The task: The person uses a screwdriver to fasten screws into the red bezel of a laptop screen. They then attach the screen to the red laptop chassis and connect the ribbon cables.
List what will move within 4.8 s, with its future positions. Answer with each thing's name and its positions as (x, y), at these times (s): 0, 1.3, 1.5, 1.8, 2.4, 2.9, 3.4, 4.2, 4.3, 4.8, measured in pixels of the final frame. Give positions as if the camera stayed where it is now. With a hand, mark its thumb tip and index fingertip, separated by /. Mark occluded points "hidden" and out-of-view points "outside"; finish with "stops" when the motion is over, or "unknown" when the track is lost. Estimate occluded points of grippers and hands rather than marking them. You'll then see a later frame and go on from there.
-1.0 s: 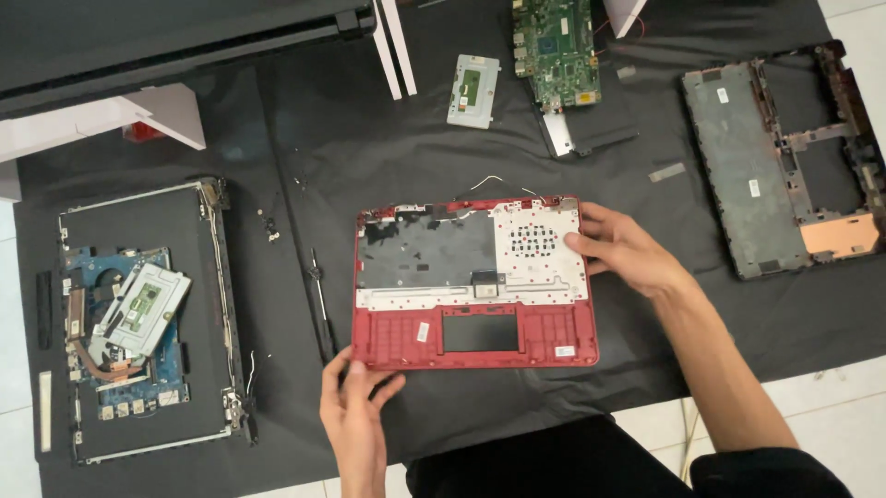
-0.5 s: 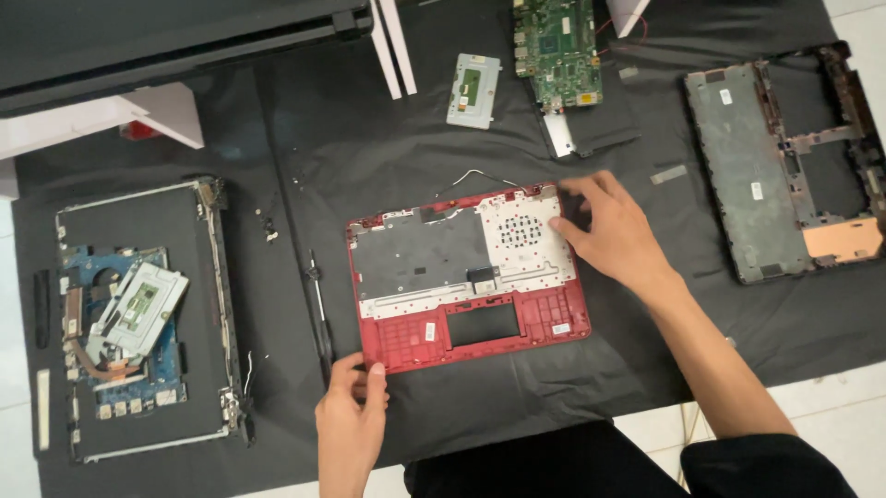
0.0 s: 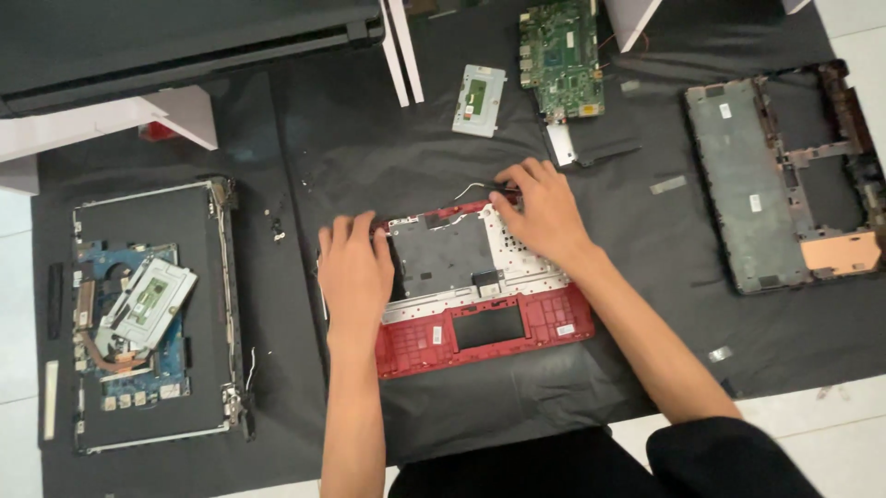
thin white wire: (472, 185) (523, 170) (523, 166) (519, 169) hidden hidden hidden hidden hidden hidden
left hand: (382, 230)/(373, 215) (493, 185)/(492, 183) (494, 184)/(494, 183) (499, 188)/(498, 187) (482, 201)/(497, 194) (482, 196)/(490, 195) (486, 196)/(486, 194) stops
right hand: (496, 199)/(503, 183) (534, 187)/(522, 176) (535, 192)/(525, 186) (534, 195)/(524, 187) (536, 203)/(521, 195) (531, 211)/(519, 196) (532, 213)/(507, 194) stops

